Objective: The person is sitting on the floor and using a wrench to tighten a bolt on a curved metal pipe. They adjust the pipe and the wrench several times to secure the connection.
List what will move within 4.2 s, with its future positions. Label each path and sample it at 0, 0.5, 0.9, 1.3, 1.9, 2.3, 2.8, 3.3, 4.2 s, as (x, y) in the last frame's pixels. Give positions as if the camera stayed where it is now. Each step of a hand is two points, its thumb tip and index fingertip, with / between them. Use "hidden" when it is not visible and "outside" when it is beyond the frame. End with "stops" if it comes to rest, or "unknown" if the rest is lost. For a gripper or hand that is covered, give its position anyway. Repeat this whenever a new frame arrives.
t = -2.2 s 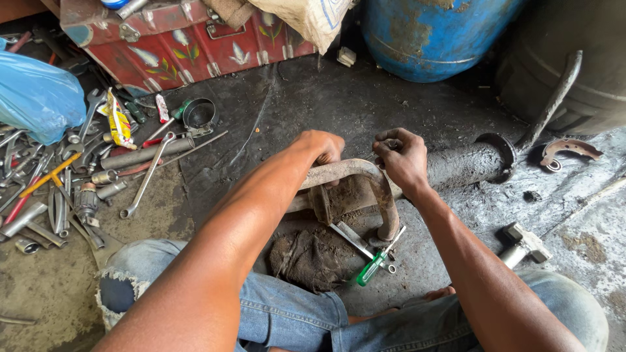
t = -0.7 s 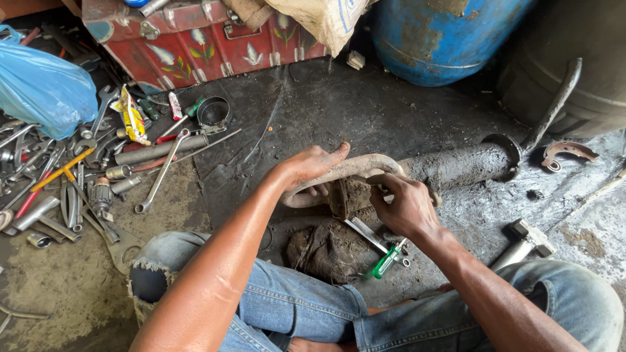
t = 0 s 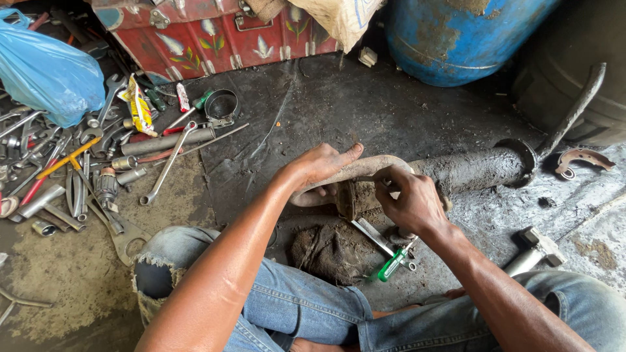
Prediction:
small steel wrench: (366, 179) (370, 178) (368, 178) (363, 183) (383, 183) (377, 179) (362, 180) (368, 181) (383, 185)
left hand: (363, 150)/(344, 182) (365, 151)/(347, 183) (364, 153)/(349, 181) (364, 152)/(346, 183) (366, 153)/(346, 181) (365, 149)/(348, 181) (362, 152)/(345, 182) (358, 180)/(340, 178) (344, 197)/(346, 192)
right hand: (384, 188)/(380, 180) (378, 188)/(377, 179) (373, 182)/(378, 173) (377, 195)/(379, 190) (400, 184)/(402, 178) (391, 175)/(398, 181) (371, 173)/(374, 182) (374, 174)/(375, 180) (396, 193)/(396, 185)

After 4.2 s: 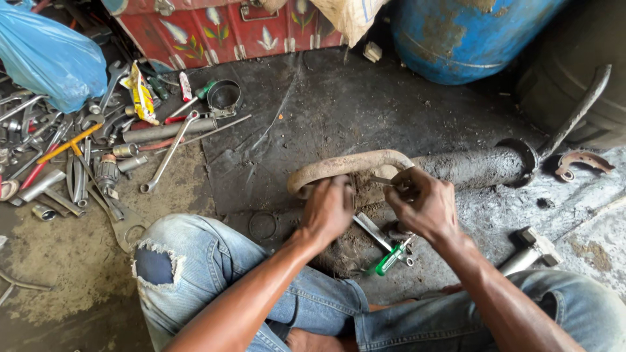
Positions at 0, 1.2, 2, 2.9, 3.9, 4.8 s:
small steel wrench: (383, 181) (384, 168) (376, 171) (375, 173) (382, 199) (382, 173)
left hand: (345, 192)/(346, 188) (341, 183)/(339, 174) stops
right hand: (397, 189)/(396, 182) (386, 173)/(394, 162) (385, 168)/(388, 166) (389, 167)/(396, 170) (385, 194)/(386, 195) (387, 173)/(397, 171)

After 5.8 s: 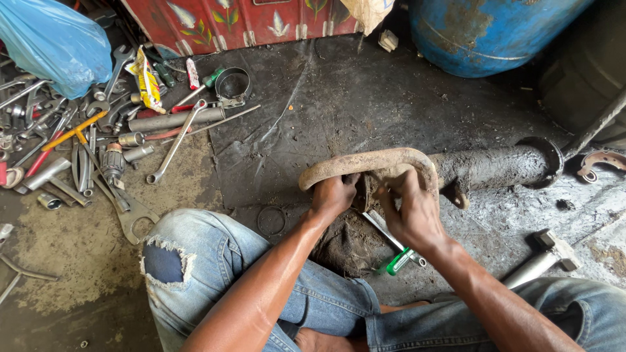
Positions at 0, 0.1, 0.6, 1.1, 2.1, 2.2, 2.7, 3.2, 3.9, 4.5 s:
rusty exhaust muffler with curved pipe: (391, 172) (392, 174) (396, 185) (401, 183) (397, 185) stops
small steel wrench: (381, 183) (382, 185) (413, 176) (385, 142) (378, 149) (377, 150) (397, 131) (377, 147) (376, 151) (371, 146)
right hand: (391, 186)/(398, 186) (392, 195)/(398, 191) (436, 178)/(430, 174) (379, 130)/(384, 135) (365, 138)/(367, 146) (363, 140)/(367, 150) (382, 140)/(380, 141) (373, 133)/(375, 145) (365, 142)/(374, 153) (368, 157)/(371, 159)

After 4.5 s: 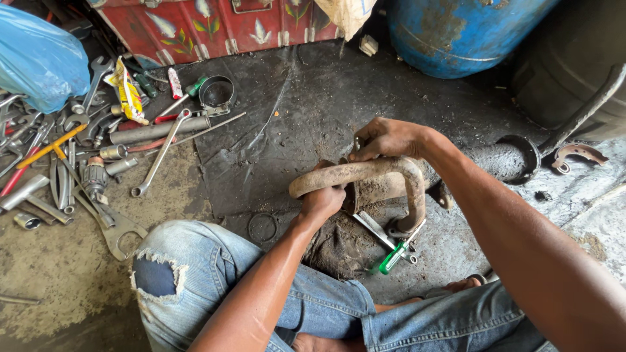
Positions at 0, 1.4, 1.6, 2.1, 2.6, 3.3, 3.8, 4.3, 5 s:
rusty exhaust muffler with curved pipe: (387, 186) (393, 173) (391, 169) (392, 168) (375, 171) (362, 176) (386, 169) (370, 173) (372, 173)
small steel wrench: (357, 146) (391, 111) (389, 106) (397, 101) (396, 142) (376, 150) (365, 176) (386, 151) (385, 142)
left hand: (342, 183)/(337, 172) (368, 177)/(351, 168) (362, 169)/(352, 161) (353, 158)/(346, 146) (333, 164)/(334, 156) (335, 180)/(339, 164) stops
right hand: (355, 157)/(358, 159) (390, 110)/(390, 119) (389, 107)/(388, 115) (391, 100)/(395, 111) (395, 146)/(387, 144) (372, 146)/(374, 163) (376, 186)/(377, 194) (390, 153)/(397, 146) (381, 142)/(398, 125)

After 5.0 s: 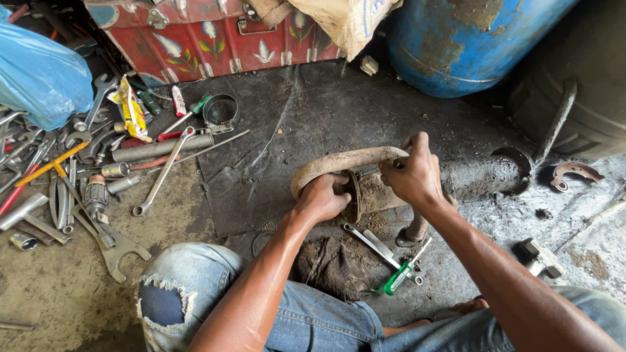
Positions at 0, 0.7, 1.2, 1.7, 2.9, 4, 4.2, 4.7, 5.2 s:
rusty exhaust muffler with curved pipe: (379, 192) (376, 194) (374, 193) (389, 190) (391, 193) (409, 196) (412, 197) stops
small steel wrench: (393, 163) (398, 159) (391, 165) (430, 159) (381, 180) (392, 193) hidden hidden hidden
left hand: (346, 201)/(345, 185) (348, 202)/(344, 184) (347, 202)/(346, 183) (351, 197)/(344, 183) (352, 201)/(344, 185) (379, 197)/(372, 182) (378, 199)/(374, 185) (376, 203)/(362, 179) (372, 201)/(362, 180)
right hand: (390, 163)/(406, 147) (391, 162)/(397, 153) (386, 165)/(389, 158) (452, 158)/(442, 149) (402, 178)/(396, 179) (407, 193)/(401, 183) (406, 187)/(404, 183) (417, 186)/(407, 186) (413, 182)/(405, 186)

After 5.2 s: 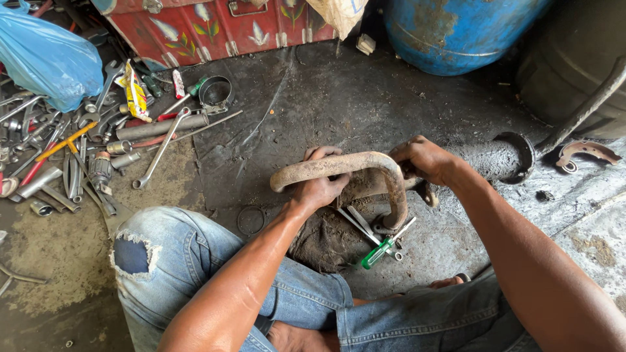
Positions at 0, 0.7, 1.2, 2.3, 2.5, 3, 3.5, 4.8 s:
right hand: (392, 159)/(385, 163) (396, 162)/(389, 163) (392, 155)/(383, 161) (391, 165)/(384, 163) (387, 170)/(384, 162) (392, 173)/(383, 165) (395, 155)/(394, 158) (386, 160)/(382, 163)

